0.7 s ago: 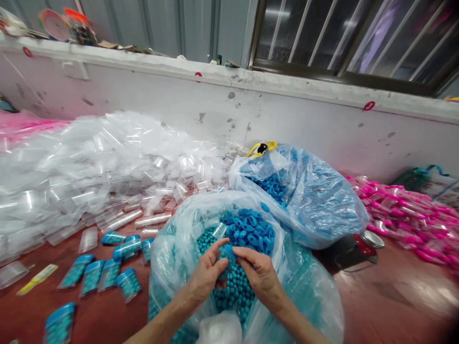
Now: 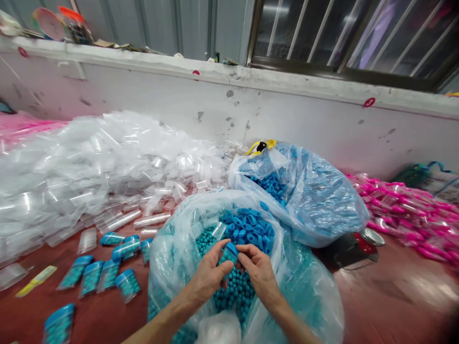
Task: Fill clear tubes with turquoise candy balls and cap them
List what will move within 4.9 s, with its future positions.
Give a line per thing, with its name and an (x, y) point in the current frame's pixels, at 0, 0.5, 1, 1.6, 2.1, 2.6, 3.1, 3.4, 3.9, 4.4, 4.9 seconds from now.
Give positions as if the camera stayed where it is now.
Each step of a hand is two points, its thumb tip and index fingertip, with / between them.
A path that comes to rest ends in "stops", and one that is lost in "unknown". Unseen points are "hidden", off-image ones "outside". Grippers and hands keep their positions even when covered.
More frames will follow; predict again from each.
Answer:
clear plastic candy tube: (227, 261) (224, 264) (225, 259) (227, 267) (172, 255) (131, 257) stops
blue tube cap: (232, 249) (226, 253) (227, 249) (226, 250) (178, 246) (139, 246) stops
clear plastic candy tube: hidden hidden hidden hidden hidden hidden (214, 249) (217, 254) (217, 268) (209, 259) (211, 247)
left hand: (234, 261)/(230, 241) (232, 256)/(230, 247) (232, 255)/(230, 242) (233, 253)/(231, 247) (180, 252)/(182, 239) (188, 242)/(193, 235) (213, 256)/(218, 251) (214, 253)/(211, 245) (200, 247)/(200, 241) (201, 251)/(205, 245) (200, 248)/(203, 239)
right hand: (238, 252)/(232, 248) (238, 262)/(229, 259) (237, 244)/(237, 235) (216, 281)/(226, 242) (217, 287)/(217, 251) (215, 247)/(211, 249) (220, 255)/(218, 247) (221, 249)/(220, 251) (218, 266)/(216, 264) (213, 277)/(211, 262) (211, 243)/(213, 236)

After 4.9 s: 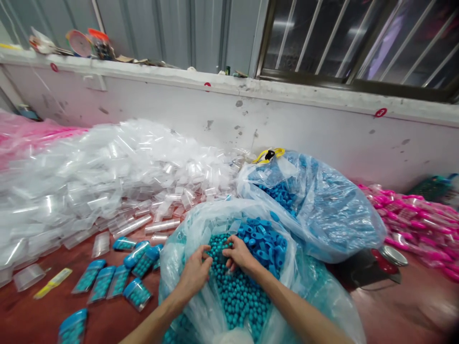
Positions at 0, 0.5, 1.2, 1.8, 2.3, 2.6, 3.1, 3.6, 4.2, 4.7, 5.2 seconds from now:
clear plastic candy tube: (221, 256) (221, 262) (225, 264) (229, 269) (211, 266) (215, 271) (228, 275) (230, 277) (230, 281) (231, 281) (237, 276)
left hand: (211, 257)/(213, 247) (226, 255)/(226, 258) (226, 259)/(228, 256) (234, 262)/(234, 262) (218, 257)/(216, 256) (223, 263)/(222, 263) (236, 270)/(235, 265) (236, 267)/(236, 256) (237, 271)/(237, 259) (240, 268)/(238, 264) (243, 263)/(240, 247)
right hand: (221, 252)/(223, 244) (229, 258)/(227, 254) (251, 268)/(248, 266) (242, 269)/(235, 252) (256, 271)/(245, 272) (239, 282)/(237, 283) (239, 264)/(228, 258) (245, 272)/(232, 265) (242, 273)/(236, 274) (254, 274)/(244, 264) (232, 309)/(237, 247)

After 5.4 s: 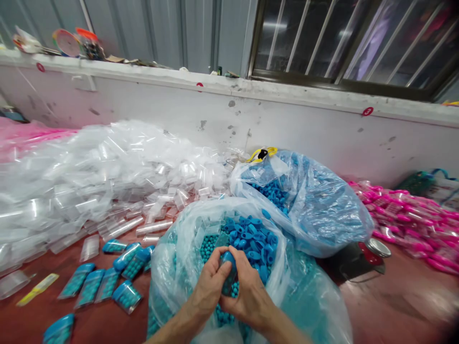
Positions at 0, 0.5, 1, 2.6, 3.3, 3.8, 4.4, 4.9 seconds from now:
clear plastic candy tube: (228, 276) (219, 275) (135, 255) (126, 301) stops
blue tube cap: (227, 258) (217, 258) (140, 243) (115, 299) stops
clear plastic candy tube: hidden hidden hidden hidden (237, 274) (235, 274) (233, 275) (225, 274)
left hand: (234, 260)/(234, 252) (218, 260)/(221, 253) (143, 242)/(143, 234) (198, 296)/(199, 295) (167, 317)/(157, 294) (170, 315)/(160, 286) (215, 289)/(220, 274) (222, 276)/(222, 276)
right hand: (224, 292)/(226, 248) (218, 299)/(221, 252) (221, 249)/(217, 237) (241, 277)/(230, 267) (192, 314)/(197, 316) (212, 256)/(209, 250) (238, 281)/(230, 273) (234, 277)/(228, 267)

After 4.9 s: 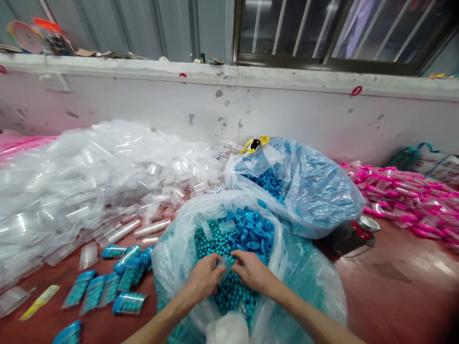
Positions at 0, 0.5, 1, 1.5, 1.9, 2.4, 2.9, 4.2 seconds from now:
clear plastic candy tube: (226, 265) (229, 252) (227, 258) (231, 254) (228, 258) (227, 272) (223, 266) (226, 269)
blue tube cap: hidden hidden hidden hidden hidden hidden (234, 238) (231, 257)
left hand: (223, 267)/(223, 267) (233, 245)/(231, 251) (233, 257)/(228, 256) (237, 251)/(232, 250) (233, 254)/(228, 251) (232, 261)/(229, 265) (226, 256)/(224, 262) (232, 257)/(230, 252)
right hand: (235, 267)/(229, 258) (243, 265)/(237, 248) (238, 260)/(232, 253) (244, 262)/(237, 251) (235, 252)/(229, 248) (236, 275)/(226, 266) (235, 245)/(232, 242) (240, 263)/(235, 263)

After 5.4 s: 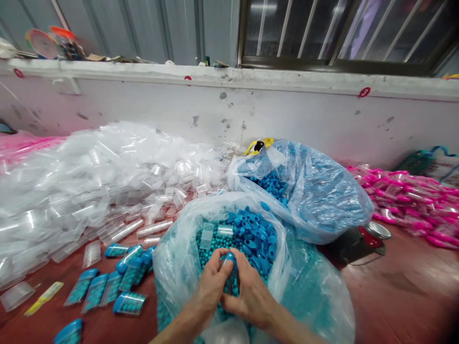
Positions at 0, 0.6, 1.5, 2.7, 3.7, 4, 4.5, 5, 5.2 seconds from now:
clear plastic candy tube: (230, 276) (231, 282) hidden (142, 286) stops
blue tube cap: (229, 258) (228, 264) hidden (128, 292) stops
clear plastic candy tube: hidden hidden hidden hidden (231, 264) (242, 255) (235, 261) (228, 282) (223, 271)
left hand: (236, 259)/(235, 255) (239, 264)/(234, 261) (169, 244)/(167, 227) (223, 263)/(222, 268) (239, 264)/(231, 263) (246, 255)/(241, 257) (236, 255)/(237, 256) (237, 277)/(235, 279) (229, 265)/(230, 268)
right hand: (224, 293)/(227, 251) (227, 302)/(224, 256) (205, 239)/(200, 223) (240, 253)/(234, 247) (247, 255)/(240, 250) (252, 261)/(244, 255) (249, 265)/(240, 254) (242, 288)/(237, 283) (246, 255)/(246, 253)

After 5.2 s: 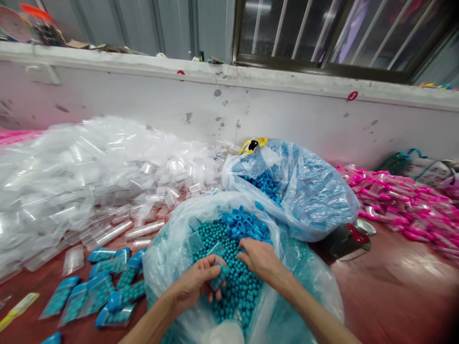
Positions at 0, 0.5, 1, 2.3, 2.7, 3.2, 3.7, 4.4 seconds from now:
clear plastic candy tube: (217, 272) (217, 271) (224, 270) (226, 276) (224, 279) (224, 270) (226, 282) (192, 274)
blue tube cap: hidden (238, 248) (229, 256) (231, 265) (227, 267) (225, 257) (224, 261) (196, 263)
left hand: (223, 267)/(224, 269) (221, 263)/(222, 261) (228, 266)/(228, 257) (232, 269)/(232, 256) (231, 268)/(230, 260) (229, 262)/(226, 247) (232, 264)/(230, 259) (197, 265)/(198, 257)
right hand: (240, 255)/(240, 253) (236, 246)/(230, 240) (234, 260)/(226, 253) (239, 271)/(239, 289) (236, 270)/(233, 280) (223, 277)/(220, 248) (218, 300)/(223, 253) unknown

